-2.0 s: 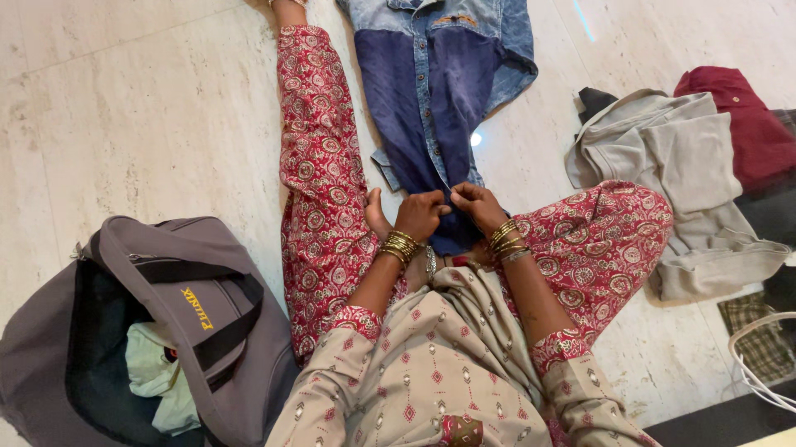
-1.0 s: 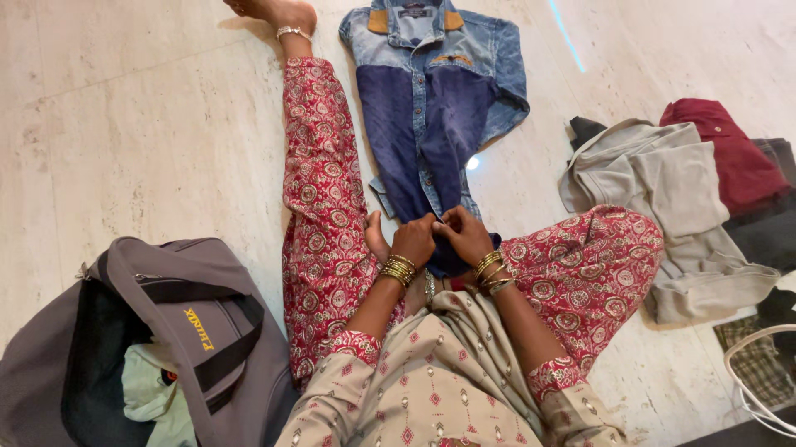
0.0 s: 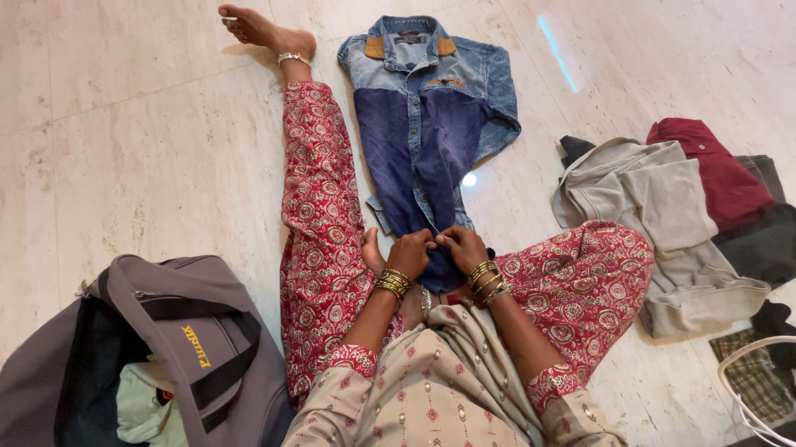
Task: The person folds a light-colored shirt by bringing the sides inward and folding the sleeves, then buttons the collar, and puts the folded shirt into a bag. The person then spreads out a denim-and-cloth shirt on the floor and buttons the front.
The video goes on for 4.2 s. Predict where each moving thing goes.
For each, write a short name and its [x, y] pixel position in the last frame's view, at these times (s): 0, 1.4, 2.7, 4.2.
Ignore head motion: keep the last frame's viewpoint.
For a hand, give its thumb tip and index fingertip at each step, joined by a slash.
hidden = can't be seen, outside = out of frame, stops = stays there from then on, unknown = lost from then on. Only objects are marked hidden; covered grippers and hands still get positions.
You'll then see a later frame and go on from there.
navy and light-blue denim shirt: [423, 139] [429, 153] [429, 169] [433, 165]
left hand: [433, 240]/[427, 243] [453, 269]/[448, 265] [437, 246]/[432, 243] [434, 255]/[435, 256]
right hand: [439, 237]/[443, 237] [438, 232]/[450, 216] [448, 236]/[447, 234] [528, 192]/[533, 196]

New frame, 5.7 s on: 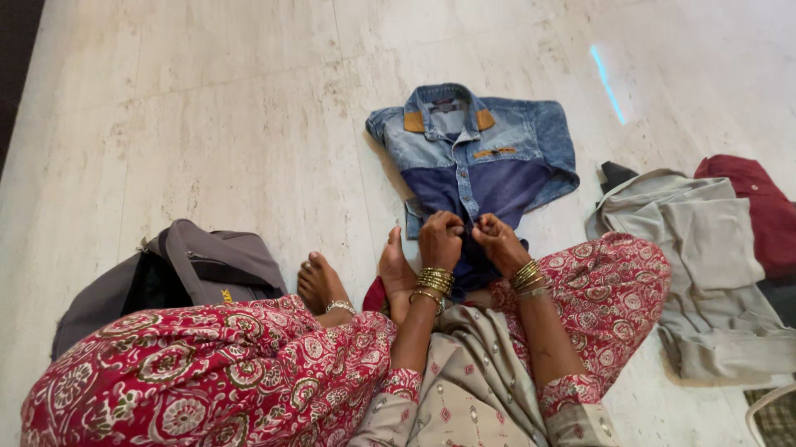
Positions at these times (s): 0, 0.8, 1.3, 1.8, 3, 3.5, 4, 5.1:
navy and light-blue denim shirt: [468, 180] [471, 174] [472, 175] [473, 178] [468, 196] [473, 195] stops
left hand: [455, 228]/[455, 226] [469, 223]/[463, 219] [466, 229]/[465, 226] [471, 233]/[469, 232] [482, 234]/[471, 234] [469, 238]/[467, 237] [481, 235]/[473, 236] [479, 230]/[470, 231]
right hand: [471, 233]/[479, 227] [479, 223]/[490, 221] [478, 225]/[488, 222] [590, 193]/[599, 199] [484, 228]/[482, 228] [474, 233]/[477, 233] [487, 227]/[483, 230] [537, 204]/[538, 209]

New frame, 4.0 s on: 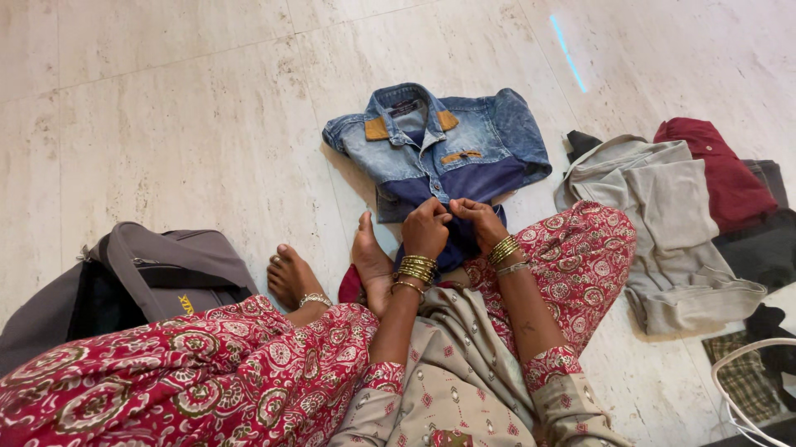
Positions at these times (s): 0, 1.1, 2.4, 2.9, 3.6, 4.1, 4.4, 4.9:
navy and light-blue denim shirt: [439, 171] [443, 176] [438, 176] [434, 178] [442, 180] [443, 182] [443, 183] [443, 191]
left hand: [448, 213]/[440, 215] [446, 208]/[437, 210] [445, 195]/[432, 194] [443, 200]/[428, 198] [450, 216]/[449, 211] [455, 231]/[452, 230] [456, 222]/[449, 221] [453, 212]/[438, 210]
right hand: [454, 205]/[450, 208] [501, 178]/[502, 183] [452, 195]/[451, 196] [446, 196]/[441, 195] [462, 186]/[461, 182] [451, 190]/[467, 184] [450, 190]/[459, 191] [454, 203]/[453, 206]

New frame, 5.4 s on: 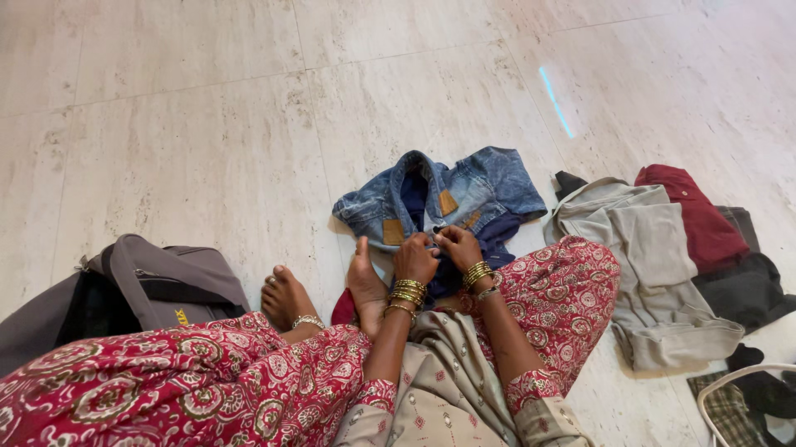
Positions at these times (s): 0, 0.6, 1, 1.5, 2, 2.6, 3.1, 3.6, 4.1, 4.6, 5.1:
navy and light-blue denim shirt: [442, 220] [439, 223] [437, 220] [444, 216] [438, 104] [422, 143] [419, 136] [392, 137] [385, 144] [399, 146] [418, 145]
left hand: [436, 249]/[429, 244] [431, 251]/[429, 246] [442, 247]/[439, 242] [428, 173]/[423, 174] [362, 79]/[353, 55] [346, 240]/[349, 228] [388, 225]/[380, 194] [321, 205]/[316, 200] [304, 213]/[307, 209] [298, 206]/[300, 207] [360, 199]/[361, 200]
right hand: [439, 235]/[440, 240] [439, 247]/[441, 249] [441, 234]/[446, 233] [494, 197]/[501, 189] [525, 65]/[530, 50] [495, 195]/[504, 200] [467, 191]/[453, 206] [437, 184]/[458, 182] [459, 180]/[458, 162] [534, 149]/[537, 134] [471, 188]/[476, 182]

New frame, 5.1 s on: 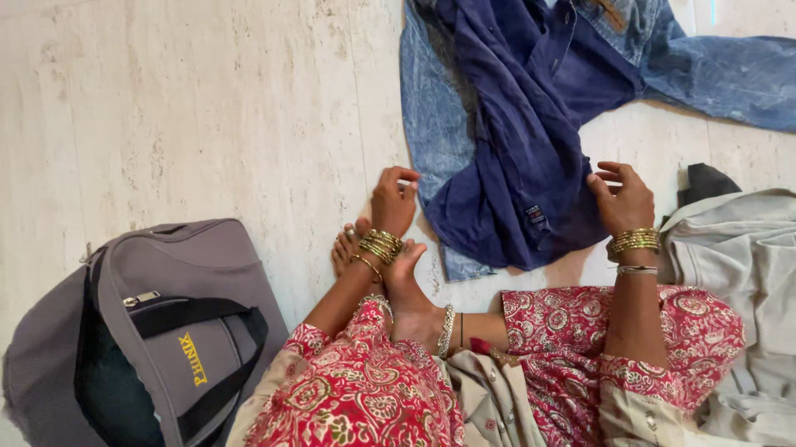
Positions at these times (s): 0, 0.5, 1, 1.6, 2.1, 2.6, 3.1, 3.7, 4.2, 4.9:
navy and light-blue denim shirt: [522, 99] [523, 101] [516, 133] [516, 134] [526, 136] [506, 175] [500, 166] [493, 166] stops
left hand: [424, 186]/[425, 183] [350, 129]/[342, 127] [359, 169]/[357, 175] [486, 82]/[482, 90] [436, 225]/[423, 197] [386, 309]/[399, 286] [434, 238]/[423, 227] [465, 239]/[458, 233] [448, 221]/[442, 219] [454, 240]/[453, 240]
right hand: [590, 177]/[601, 164] [557, 203]/[574, 188] [504, 240]/[507, 220] [560, 209]/[570, 186] [526, 238]/[538, 208] [615, 314]/[622, 297] [498, 256]/[521, 252] [533, 256]/[532, 258] [504, 247]/[528, 248] [524, 256]/[524, 254]

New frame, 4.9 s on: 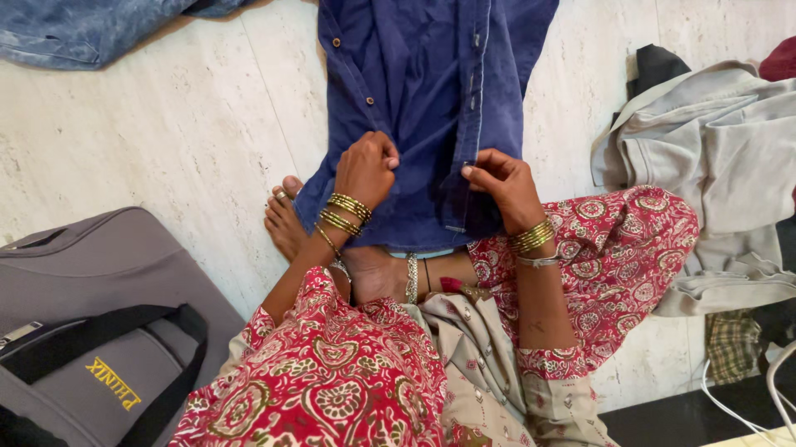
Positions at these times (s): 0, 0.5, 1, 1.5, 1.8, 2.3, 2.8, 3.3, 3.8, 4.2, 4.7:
navy and light-blue denim shirt: [428, 65] [435, 67] [436, 70] [434, 69] [432, 69] [431, 70] [431, 69] [429, 67] [432, 62] outside outside
left hand: [388, 159]/[386, 159] [423, 168]/[419, 164] [424, 160]/[407, 146] [413, 157]/[404, 152] [413, 158]/[404, 157] [416, 161]/[403, 157] [416, 161]/[405, 158] [421, 156]/[406, 157] [418, 151]/[405, 152] [421, 146]/[411, 139] [433, 147]/[410, 142]
right hand: [468, 170]/[467, 167] [443, 164]/[453, 160] [433, 169]/[436, 162] [434, 167]/[426, 167] [427, 171]/[430, 165] [431, 167]/[437, 163] [425, 167]/[434, 161] [427, 168]/[432, 163] [438, 161]/[433, 158] [431, 154]/[433, 149] [428, 159]/[434, 154]

